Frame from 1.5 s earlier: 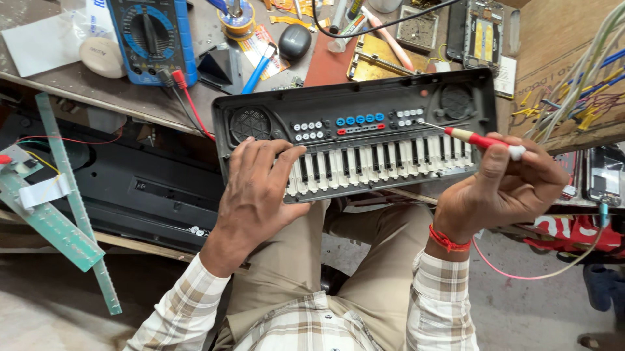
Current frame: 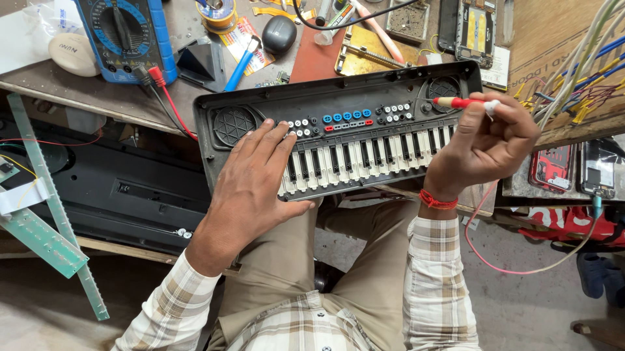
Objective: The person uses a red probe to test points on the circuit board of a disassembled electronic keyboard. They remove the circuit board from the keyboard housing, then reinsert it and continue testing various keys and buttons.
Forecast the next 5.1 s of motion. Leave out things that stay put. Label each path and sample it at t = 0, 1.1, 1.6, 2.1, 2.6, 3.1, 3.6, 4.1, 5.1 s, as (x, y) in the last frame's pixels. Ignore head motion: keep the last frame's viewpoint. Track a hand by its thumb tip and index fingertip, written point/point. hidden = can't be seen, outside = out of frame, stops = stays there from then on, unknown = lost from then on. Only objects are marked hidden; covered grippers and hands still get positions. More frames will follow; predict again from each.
red and white screwdriver: (461, 103) (422, 152) (410, 157) (448, 165) (446, 165) (442, 172) (486, 180) (451, 197) (363, 242)
left hand: (307, 206)/(290, 134) (309, 208)/(298, 138) (307, 210)/(298, 142) (307, 210)/(299, 143) (307, 209)/(301, 142) (307, 209)/(300, 142) (306, 209)/(299, 142) (307, 209)/(299, 141) (274, 209)/(287, 193)
right hand: (478, 102)/(495, 106) (441, 144)/(461, 150) (425, 155)/(447, 157) (466, 164)/(489, 170) (457, 163)/(482, 167) (443, 169)/(472, 172) (499, 177)/(526, 187) (434, 184)/(452, 169) (371, 207)/(352, 192)

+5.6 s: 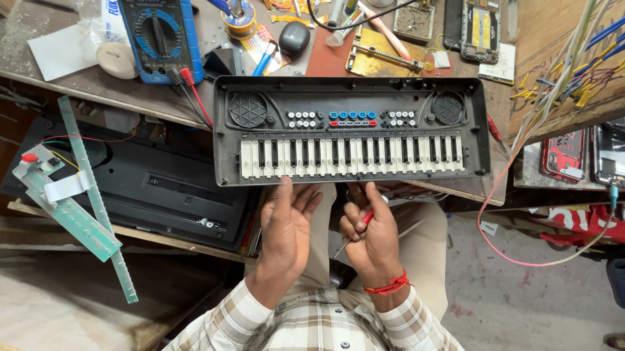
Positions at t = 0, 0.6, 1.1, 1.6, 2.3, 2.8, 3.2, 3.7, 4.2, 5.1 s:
black toy keyboard housing with keys: (351, 130) (348, 128) (352, 132) (355, 138) (357, 142) (358, 130) stops
red and white screwdriver: (366, 218) (372, 220) (393, 218) (390, 222) (388, 225) (386, 221) (390, 219) (398, 219) (397, 218) (390, 217)
left hand: (281, 182)/(299, 181) (298, 179)/(320, 182) (317, 178)/(338, 180) (318, 185)/(335, 186) (312, 185)/(325, 187) (310, 182)/(320, 183) (307, 180)/(316, 182) (288, 178)/(292, 169) (286, 177)/(287, 166) (284, 178)/(284, 169)
right hand: (376, 185)/(367, 190) (382, 187)/(374, 186) (408, 188)/(398, 183) (406, 188)/(400, 190) (404, 189)/(399, 192) (399, 184)/(396, 190) (407, 184)/(400, 188) (416, 186)/(410, 187) (414, 186)/(408, 189) (403, 184)/(403, 194)

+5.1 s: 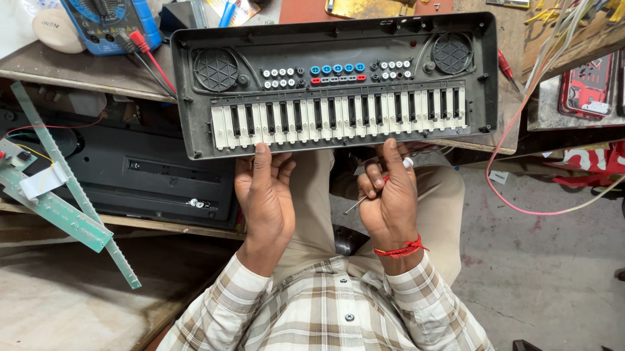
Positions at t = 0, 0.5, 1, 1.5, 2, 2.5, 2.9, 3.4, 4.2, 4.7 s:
red and white screwdriver: (383, 180) (377, 180) (376, 181) (372, 181) (375, 183) (395, 183) (405, 184) (418, 186) (405, 185) (404, 182)
left hand: (261, 150)/(262, 140) (252, 150)/(252, 137) (245, 151)/(242, 140) (242, 152)/(255, 142) (279, 146)/(310, 140) (289, 145)/(316, 148) (303, 145)/(327, 150) (329, 145)/(353, 151) (310, 149)/(322, 149) (292, 147)/(299, 146)
right hand: (395, 143)/(395, 154) (389, 142)/(387, 152) (389, 143)/(384, 149) (390, 142)/(375, 146) (396, 144)/(373, 140) (416, 144)/(404, 153) (426, 149)/(417, 153) (441, 152)/(433, 156) (428, 149)/(419, 155) (423, 147)/(415, 155)

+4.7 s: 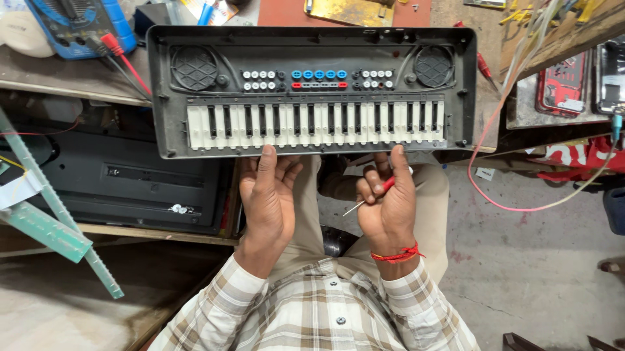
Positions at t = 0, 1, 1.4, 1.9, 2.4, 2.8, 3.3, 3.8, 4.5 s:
red and white screwdriver: (386, 185) (381, 186) (381, 185) (384, 185) (375, 187) (378, 185) (375, 183) (373, 185) (439, 151)
left hand: (270, 152)/(277, 151) (219, 153)/(216, 141) (204, 153)/(194, 136) (205, 153)/(192, 134) (236, 149)/(232, 137) (241, 148)/(242, 141) (262, 153)/(270, 144) (262, 150)/(273, 143) (313, 185)/(306, 184)
right hand: (403, 149)/(396, 157) (400, 147)/(392, 156) (400, 147)/(393, 158) (403, 147)/(397, 155) (394, 148)/(386, 154) (392, 146)/(387, 152) (387, 145)/(383, 150) (386, 149)/(377, 151) (506, 137)/(438, 142)

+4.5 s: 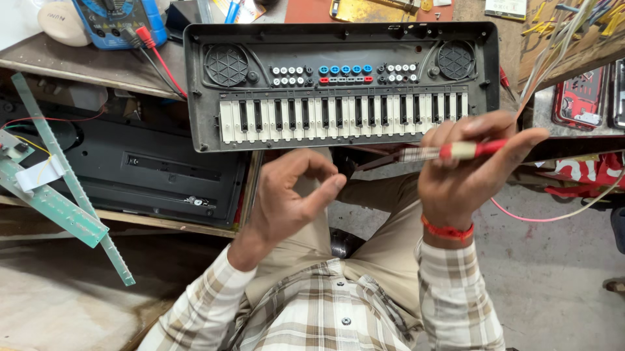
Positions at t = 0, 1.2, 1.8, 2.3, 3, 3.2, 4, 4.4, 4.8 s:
black toy keyboard housing with keys: (343, 86) (344, 73) (340, 77) stops
red and white screwdriver: (467, 150) (421, 88) (458, 87) (504, 120) (524, 114) (508, 107) (456, 75) (454, 72) (439, 62)
left hand: (337, 179)/(330, 178) (340, 147)/(330, 78) (340, 150)/(342, 85) (320, 143)/(345, 86) (334, 152)/(347, 90) (335, 149)/(349, 89) (326, 145)/(346, 87) stops
right hand: (537, 138)/(466, 141) (396, 82)/(409, 84) (444, 77)/(457, 76) (499, 109)/(500, 110) (519, 102)/(522, 103) (499, 99)/(523, 93) (453, 69)/(483, 54) (446, 68)/(477, 50) (420, 62)/(454, 40)

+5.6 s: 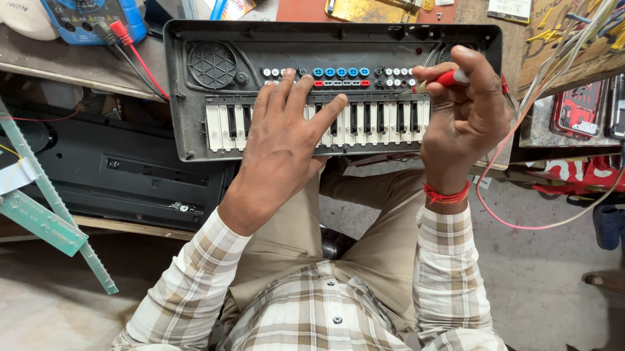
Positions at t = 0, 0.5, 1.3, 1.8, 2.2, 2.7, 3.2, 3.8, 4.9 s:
black toy keyboard housing with keys: (333, 91) (334, 91) (333, 94) (344, 82) (338, 82) stops
red and white screwdriver: (441, 79) (430, 78) (427, 100) (480, 73) (546, 63) (547, 67) (549, 68) (546, 69) (539, 66)
left hand: (317, 157)/(342, 98) (321, 161)/(343, 100) (321, 160)/(341, 106) (330, 147)/(349, 90) (336, 150)/(350, 88) stops
right hand: (433, 76)/(454, 53) (405, 71)/(439, 46) (420, 95)/(439, 72) (473, 67)/(519, 43) (537, 53)/(593, 46) (535, 58)/(586, 52) (543, 58)/(590, 55) (539, 61)/(587, 57) (531, 53)/(564, 49)

